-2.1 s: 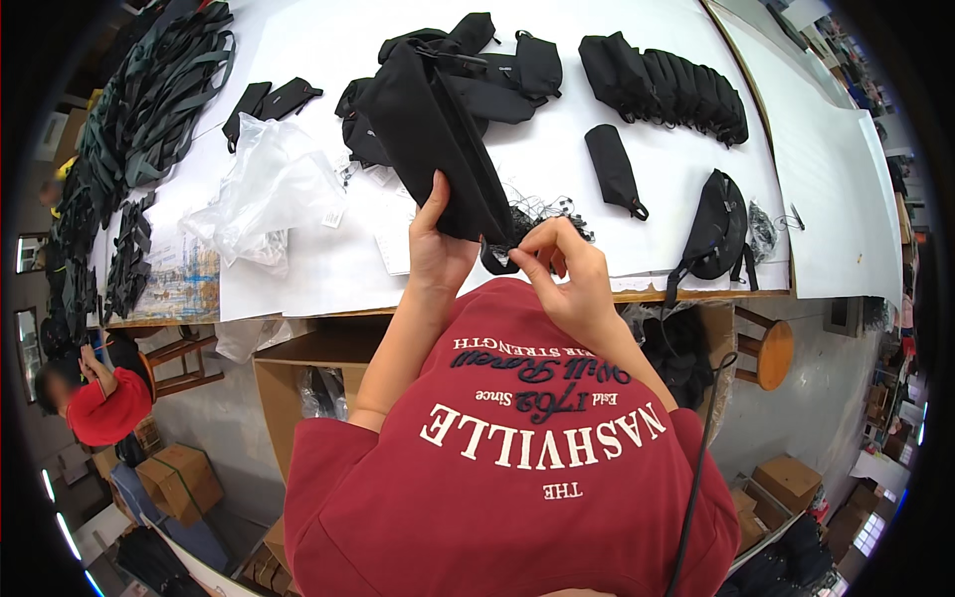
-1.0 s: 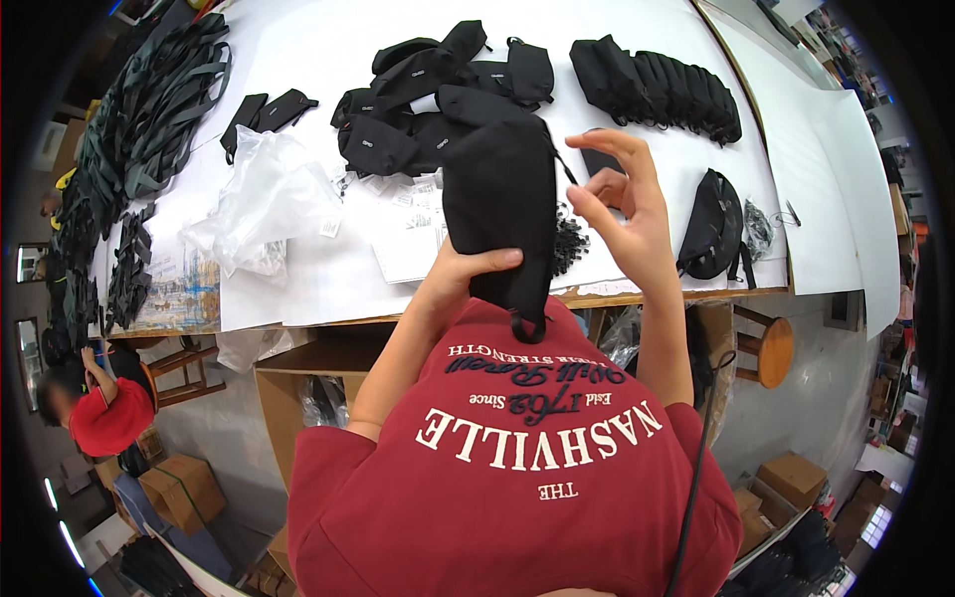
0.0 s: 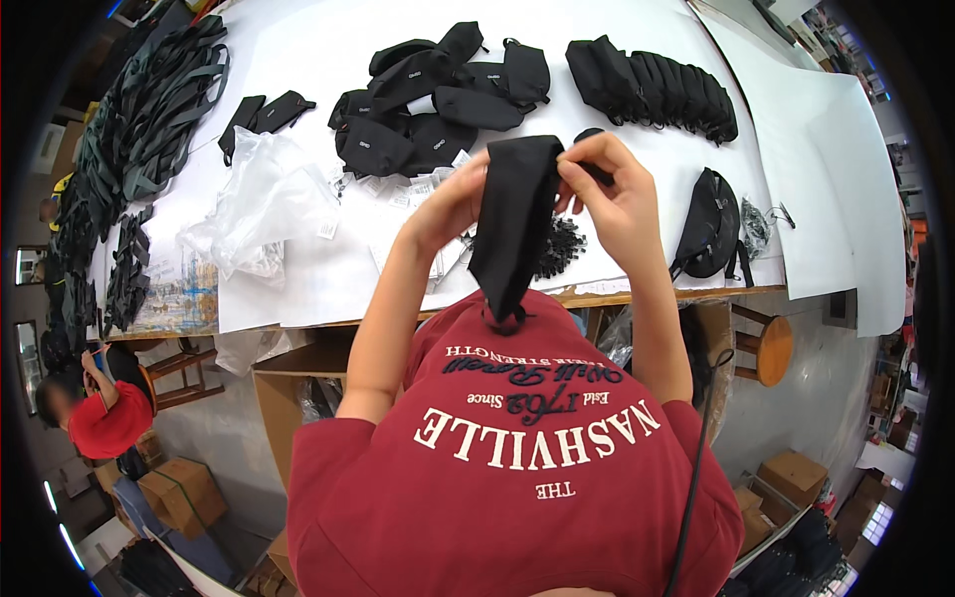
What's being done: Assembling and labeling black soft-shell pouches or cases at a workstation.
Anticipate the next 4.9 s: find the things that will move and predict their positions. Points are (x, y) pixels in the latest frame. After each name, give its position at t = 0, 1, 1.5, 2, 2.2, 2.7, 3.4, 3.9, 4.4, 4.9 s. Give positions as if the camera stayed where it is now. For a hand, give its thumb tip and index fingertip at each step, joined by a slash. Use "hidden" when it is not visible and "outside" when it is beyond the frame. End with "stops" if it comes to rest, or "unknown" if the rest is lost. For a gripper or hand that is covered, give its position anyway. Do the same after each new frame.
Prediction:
black zippered pouch: (515, 221) (457, 177) (457, 170) (439, 159) (435, 161) (451, 173) (472, 200) (491, 207) (511, 214) (510, 260)
left hand: (485, 171)/(518, 160) (440, 107)/(460, 111) (434, 107)/(454, 109) (396, 104)/(419, 96) (394, 109)/(415, 102) (419, 114)/(436, 108) (447, 149)/(465, 150) (462, 157)/(480, 159) (467, 198)/(483, 198) (462, 257)/(462, 216)
right hand: (566, 167)/(567, 166) (491, 249)/(489, 243) (504, 240)/(506, 229) (494, 280)/(501, 278) (514, 253)/(520, 222) (514, 249)/(513, 238) (769, 272)/(752, 192) (532, 408)/(466, 271) (545, 255)/(530, 199) (557, 264)/(547, 236)

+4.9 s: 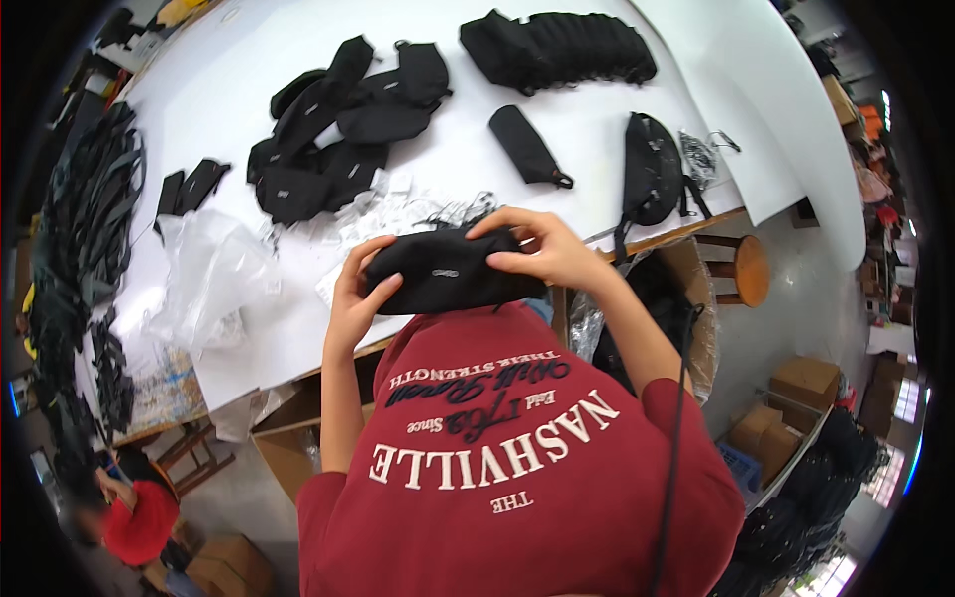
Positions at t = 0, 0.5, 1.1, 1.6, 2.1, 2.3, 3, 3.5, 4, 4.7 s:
black zippered pouch: (448, 270) (446, 279) (473, 283) (463, 297) (460, 317) (463, 330) (472, 333) (467, 320) (450, 288) (506, 172)
left hand: (401, 280)/(390, 240) (401, 280)/(401, 268) (443, 275)/(442, 254) (414, 286)/(417, 273) (413, 309)/(418, 299) (414, 317)/(419, 310) (445, 330)/(441, 320) (448, 330)/(449, 301) (426, 286)/(428, 250) (348, 258)/(338, 236)
right hand: (495, 262)/(478, 237) (509, 280)/(488, 256) (481, 273)/(468, 261) (498, 278)/(483, 270) (529, 328)/(512, 315) (525, 319)/(525, 307) (500, 322)/(507, 310) (492, 298)/(501, 302) (484, 273)/(475, 247) (548, 171)/(547, 159)

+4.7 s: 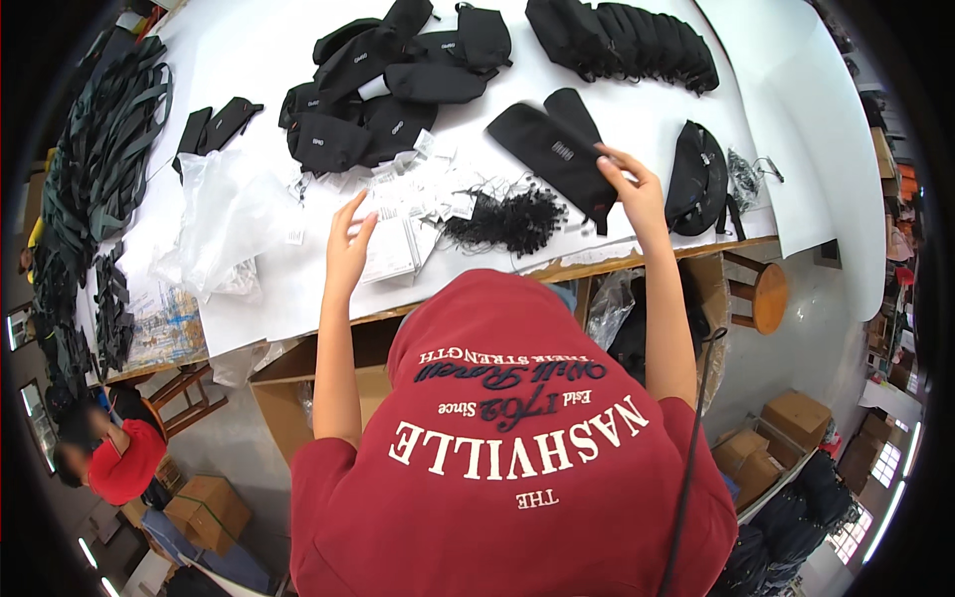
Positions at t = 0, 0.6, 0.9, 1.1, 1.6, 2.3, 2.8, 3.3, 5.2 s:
black zippered pouch: (555, 157) (602, 124) (593, 128) stops
black zippered pouch: (357, 61) (357, 61) (357, 61) (357, 61) (357, 61) (357, 61) (357, 61) (357, 61) (442, 159)
black and white hang tag: (385, 251) (385, 251) (385, 251) (385, 251) (372, 250) (376, 252) (399, 242) (462, 253) (502, 204)
thin black tag string: hidden hidden hidden hidden (566, 208) (618, 207) (577, 194) (522, 235) (532, 216)
left hand: (376, 220)/(368, 195) (379, 254)/(340, 244) (372, 257)/(346, 249) (371, 259)/(347, 253) (363, 257)/(346, 257) (366, 254)/(356, 244) (428, 237)/(412, 218) (486, 249)/(487, 228) (462, 147)/(471, 137)
right hand: (599, 164)/(599, 151) (606, 148)/(614, 144) (611, 151)/(616, 151) (611, 154)/(615, 151) (571, 206)/(578, 197) (637, 216)/(648, 206) (574, 197)/(579, 196) (515, 234)/(520, 229) (533, 213)/(532, 220)

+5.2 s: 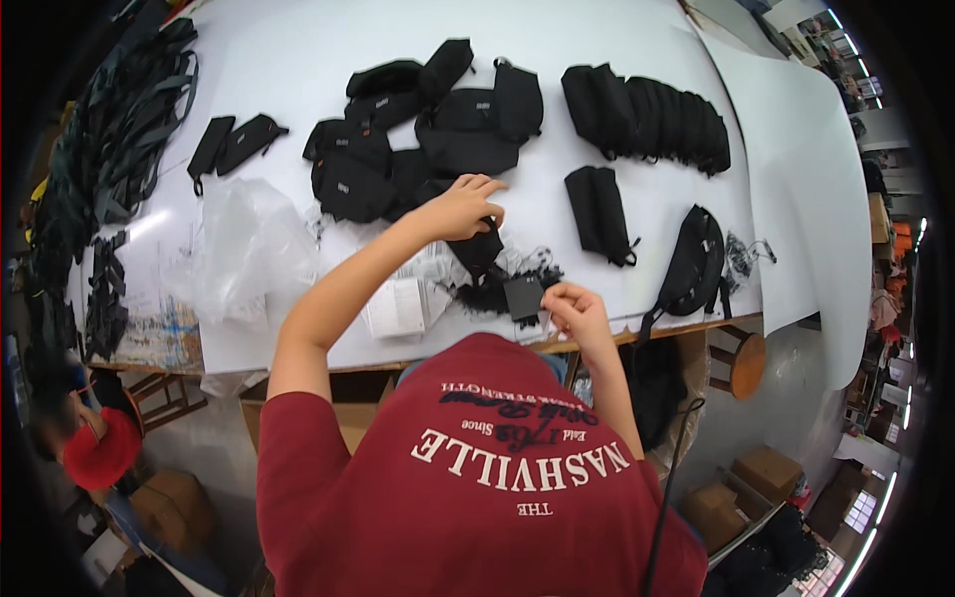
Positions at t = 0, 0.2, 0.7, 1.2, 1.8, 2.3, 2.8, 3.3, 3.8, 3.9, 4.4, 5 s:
black zippered pouch: (466, 227) (486, 222) (494, 239) (505, 293) (505, 330) (510, 343) (507, 344) (507, 345) (510, 347) (511, 344) (492, 311) (518, 337)
black and white hang tag: (522, 297) (537, 314) (542, 308) (493, 330) (508, 354) (517, 366) (518, 369) (518, 369) hidden hidden hidden (575, 412)
thin black tag string: (543, 301) (560, 309) (561, 301) (501, 311) (514, 333) (529, 346) (528, 350) (527, 351) (530, 352) (529, 347) hidden hidden
left hand: (485, 215)/(495, 207) (482, 258)/(505, 253) (504, 271)/(507, 264) (494, 307)/(493, 303) (501, 323)/(503, 322) (517, 344)/(518, 341) (517, 353)/(515, 353) (516, 349)/(514, 350) (522, 356)/(519, 356) (524, 358)/(519, 357) (559, 395)/(554, 389) (498, 346)/(509, 335)
right hand: (545, 299)/(543, 304) (558, 308)/(557, 311) (557, 305)/(557, 307) (507, 319)/(510, 312) (528, 339)/(529, 331) (539, 343)/(541, 332) (536, 347)/(540, 340) (535, 348)/(542, 341) (536, 348)/(542, 340) (535, 340)/(536, 335) (506, 337)/(519, 312) (554, 328)/(560, 323)

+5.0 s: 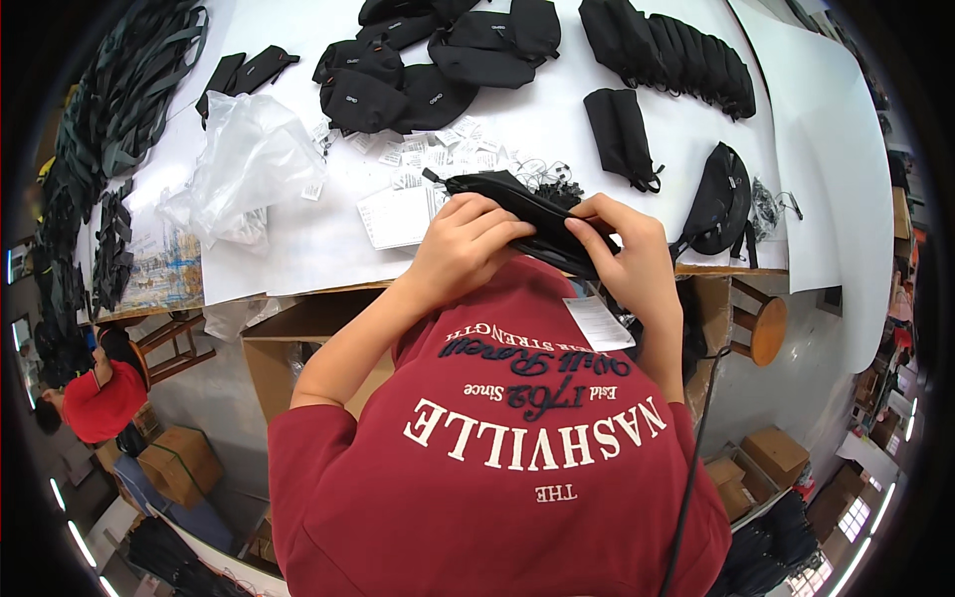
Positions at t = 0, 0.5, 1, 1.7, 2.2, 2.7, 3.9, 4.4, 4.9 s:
black zippered pouch: (533, 221) (509, 235) (492, 218) (430, 203) (445, 212) (519, 244) (535, 231) (547, 248) (531, 226)
black and white hang tag: (598, 324) (591, 340) (600, 283) (605, 224) (627, 199) (638, 152) (600, 178) hidden hidden
left hand: (511, 249)/(523, 233) (501, 269)/(517, 260) (490, 268)/(490, 245) (445, 234)/(439, 212) (457, 238)/(452, 213) (530, 265)/(527, 244) (526, 259)/(525, 238) (538, 253)/(540, 235) (423, 139)/(415, 136)
right hand: (573, 221)/(580, 217) (567, 246)/(574, 241) (558, 256)/(542, 198) (589, 212)/(582, 177) (632, 214)/(630, 177) (632, 155)/(628, 160) (624, 162)/(612, 165) (557, 244)/(566, 240) (556, 252)/(569, 245)

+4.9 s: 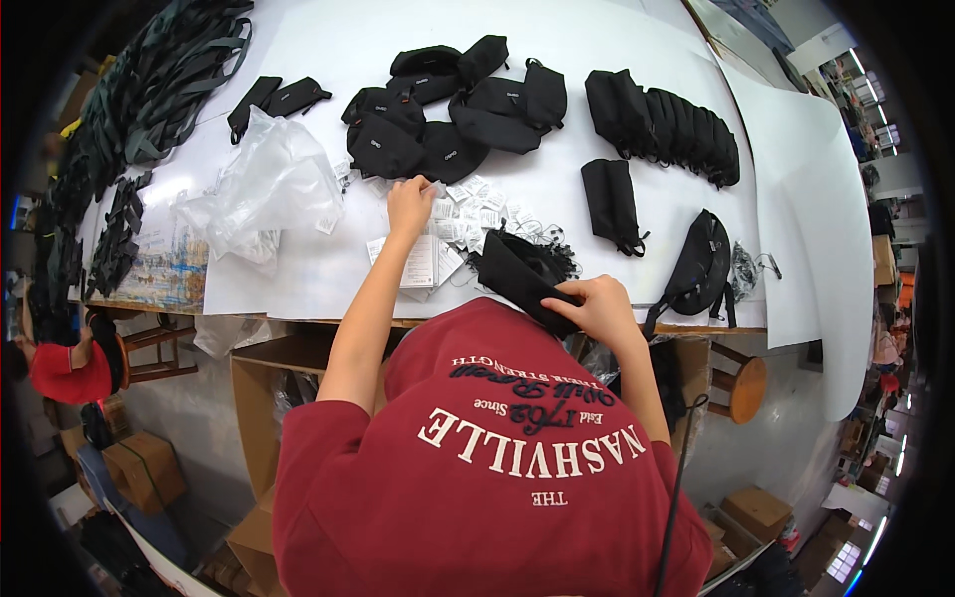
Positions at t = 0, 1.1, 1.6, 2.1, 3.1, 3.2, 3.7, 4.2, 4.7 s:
black zippered pouch: (525, 278) (506, 244) (503, 240) (520, 235) (450, 227) (457, 220) (514, 262) (507, 265) (485, 225)
small white desiccant packet: (434, 190) hidden (808, 573) hidden hidden hidden hidden hidden hidden
right hand: (546, 302)/(558, 297) (538, 273)/(546, 266) (539, 283)/(551, 272) (550, 284)/(559, 271) (554, 243)/(553, 246) (573, 226)/(560, 236) (557, 182)/(555, 162) (561, 199)/(567, 191) (516, 215)/(524, 208)

